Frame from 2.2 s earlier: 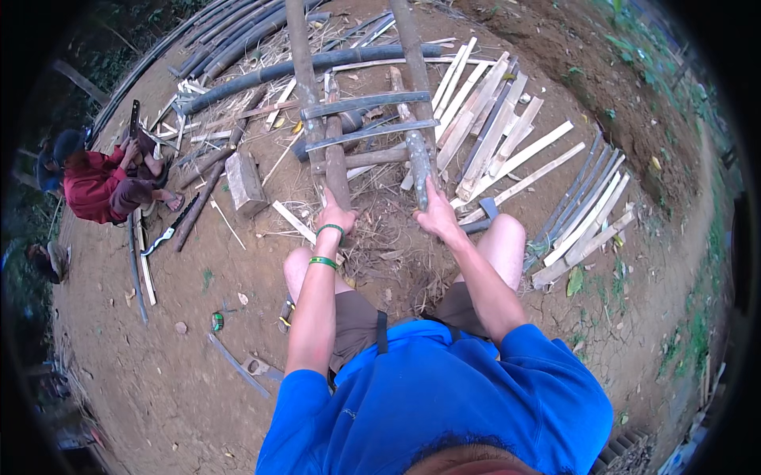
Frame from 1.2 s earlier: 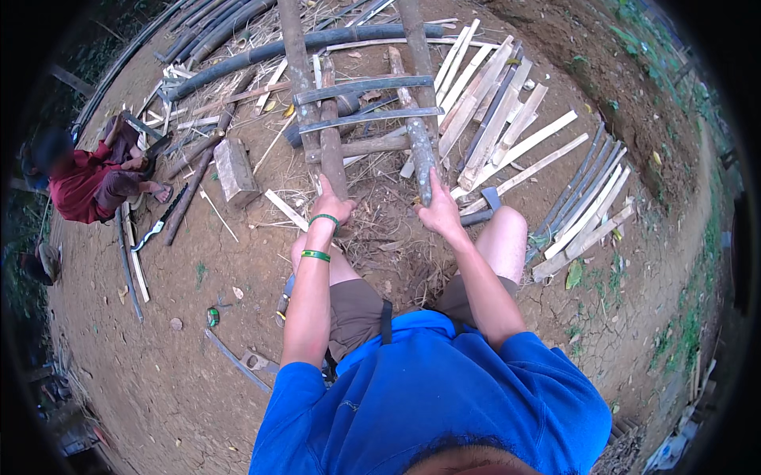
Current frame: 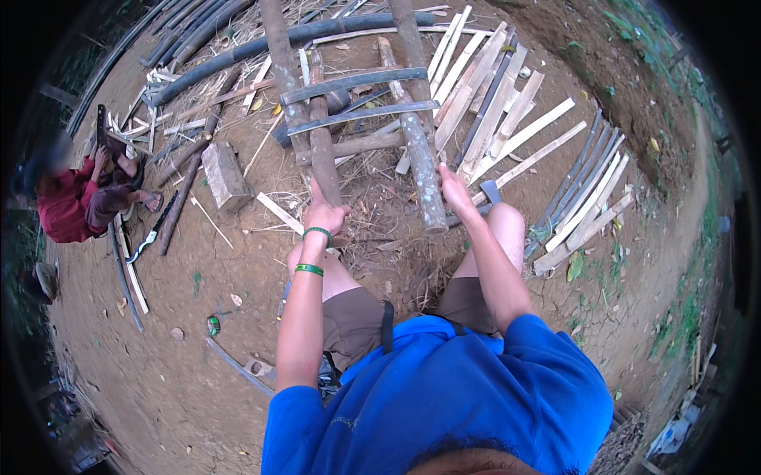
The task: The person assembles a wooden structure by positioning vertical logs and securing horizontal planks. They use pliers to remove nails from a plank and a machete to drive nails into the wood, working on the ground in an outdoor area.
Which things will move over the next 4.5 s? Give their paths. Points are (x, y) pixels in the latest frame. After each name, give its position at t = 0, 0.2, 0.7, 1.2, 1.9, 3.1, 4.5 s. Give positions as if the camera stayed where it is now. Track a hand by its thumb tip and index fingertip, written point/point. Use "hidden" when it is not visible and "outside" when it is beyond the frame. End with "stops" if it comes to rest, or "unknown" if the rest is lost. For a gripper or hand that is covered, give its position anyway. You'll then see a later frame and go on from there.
left hand: (345, 211)/(310, 178) (352, 207)/(315, 174) (348, 207)/(313, 175) (361, 203)/(321, 171) (351, 200)/(313, 172) stops
right hand: (440, 164)/(436, 172) (433, 143)/(442, 123) (429, 137)/(438, 130) (473, 163)/(490, 163) (424, 207)/(445, 168) stops

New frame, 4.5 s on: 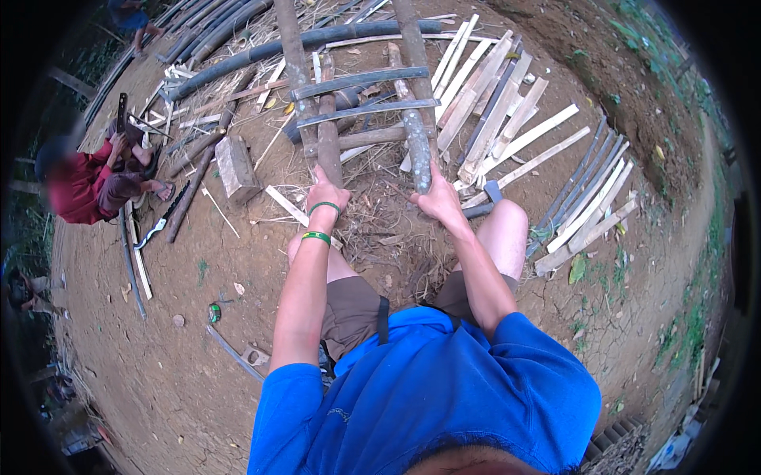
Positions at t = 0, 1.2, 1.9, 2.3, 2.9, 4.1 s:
two-log frame with one bamboo crosspiece: (367, 110) (378, 113) (384, 113) (386, 114) (381, 112) (368, 113)
right hand: (415, 198)/(436, 160) (419, 199)/(440, 169) (409, 191)/(421, 178) (419, 186)/(418, 179) (423, 184)/(419, 180) (426, 182)/(425, 179)

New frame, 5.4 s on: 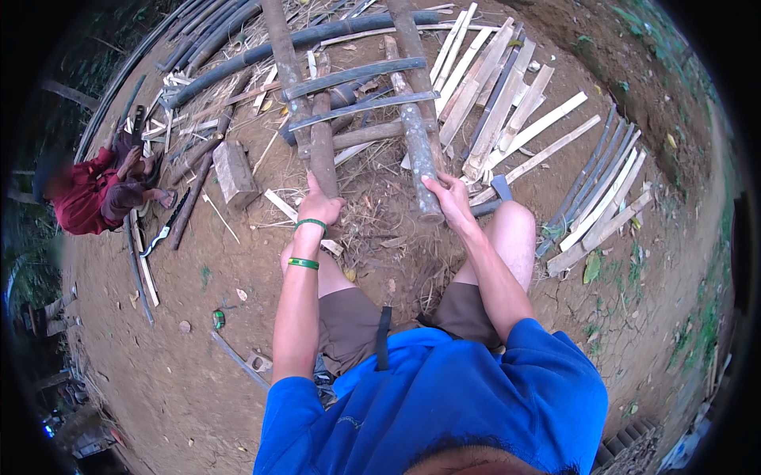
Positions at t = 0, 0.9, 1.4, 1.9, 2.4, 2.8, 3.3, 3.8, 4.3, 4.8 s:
left hand: (341, 202)/(303, 173) (338, 204)/(300, 173) (336, 205)/(300, 173) (339, 204)/(302, 173) (336, 203)/(300, 173) (339, 199)/(303, 174) (348, 190)/(311, 180) (355, 184)/(316, 178) (357, 182)/(318, 167) (350, 190)/(310, 169)
right hand: (424, 179)/(425, 175) (419, 181)/(423, 176) (418, 181)/(425, 175) (419, 182)/(424, 176) (417, 183)/(423, 177) (427, 176)/(431, 174) (410, 191)/(440, 156) (414, 183)/(442, 157) (417, 174)/(446, 156) (415, 181)/(435, 165)

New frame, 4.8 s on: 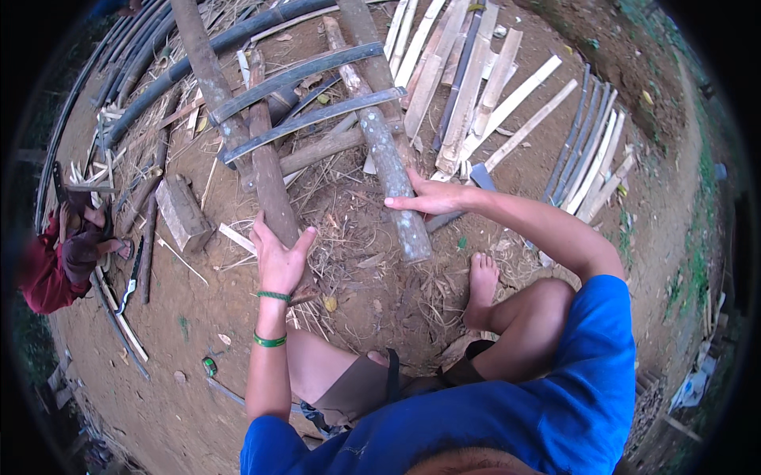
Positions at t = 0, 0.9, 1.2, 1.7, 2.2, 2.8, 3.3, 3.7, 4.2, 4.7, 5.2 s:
two-log frame with one bamboo crosspiece: (314, 120) (317, 120) (339, 108) (319, 121) (320, 113) (324, 123) (309, 133) (313, 133) (318, 148) (305, 140) (267, 81)
left hand: (310, 231)/(258, 212) (299, 260)/(250, 235) (304, 245)/(275, 229) (293, 269)/(254, 260) (291, 263)/(258, 252) (309, 299)/(271, 286) (298, 274)/(284, 264) (308, 275)/(296, 258) (309, 298)/(295, 278) (275, 333)/(266, 292) (183, 368)/(205, 329)
right hand: (386, 204)/(404, 172) (399, 148)/(391, 174) (391, 43)/(392, 43) (337, 29)/(341, 32) (344, 25)/(346, 24) (343, 28)/(345, 26) (380, 126)/(401, 111) (387, 209)/(394, 191) (407, 245)/(412, 216) (439, 271)/(447, 236) (495, 202)/(479, 201)

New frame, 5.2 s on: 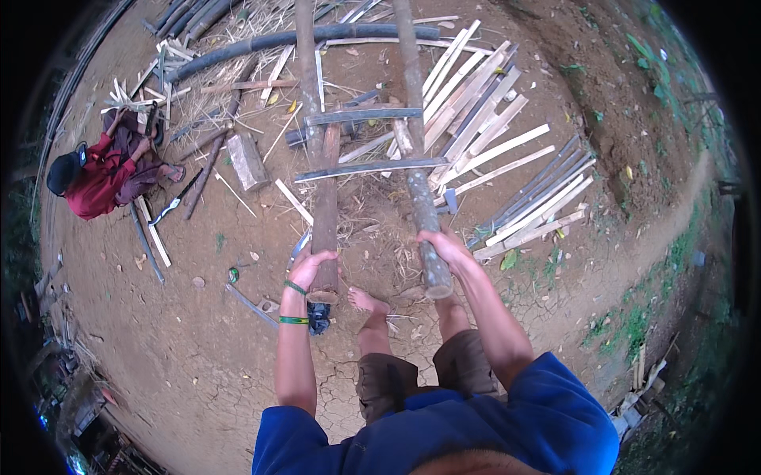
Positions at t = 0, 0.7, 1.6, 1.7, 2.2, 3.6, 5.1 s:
two-log frame with one bamboo crosspiece: (372, 167) (366, 238) (285, 293) (287, 295) (278, 285) (397, 218) (374, 265)
left hand: (336, 254)/(331, 244) (325, 352)/(319, 331) (337, 370)/(324, 361) (341, 369)/(328, 361) (320, 383)/(304, 367) (287, 228)/(311, 207) (315, 248)/(324, 232)
right hand: (419, 236)/(422, 230) (420, 331)/(428, 305) (364, 324)/(362, 300) (363, 324)/(360, 301) (365, 332)/(364, 309) (320, 300)/(336, 302) (327, 282)/(334, 295)

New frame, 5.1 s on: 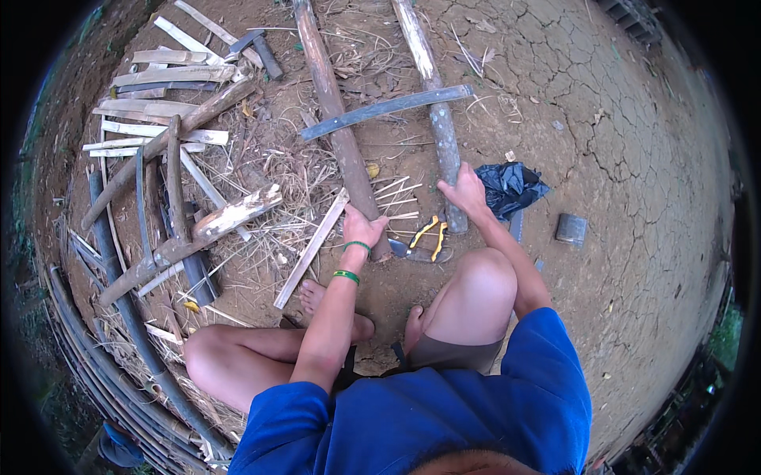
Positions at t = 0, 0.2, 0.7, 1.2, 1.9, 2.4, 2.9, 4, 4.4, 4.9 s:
split bamboo slat: (312, 248) (312, 248) (312, 248) (312, 248) (312, 248) (312, 248) (314, 220) (392, 130) (388, 125) (389, 124)
left hand: (384, 217)/(353, 207) (384, 216)/(353, 208) (382, 216)/(348, 209) (375, 217)/(347, 207) (378, 214)/(350, 209) (347, 215)/(323, 215) (306, 246)/(298, 244) (323, 159)/(319, 142) (314, 152)/(301, 141) (308, 147)/(295, 141)
right hand: (441, 183)/(462, 167) (442, 186)/(462, 169) (439, 187)/(459, 169) (442, 188)/(462, 171) (439, 186)/(460, 172) (441, 183)/(462, 171) (443, 177)/(463, 162) (478, 113)/(473, 110) stops

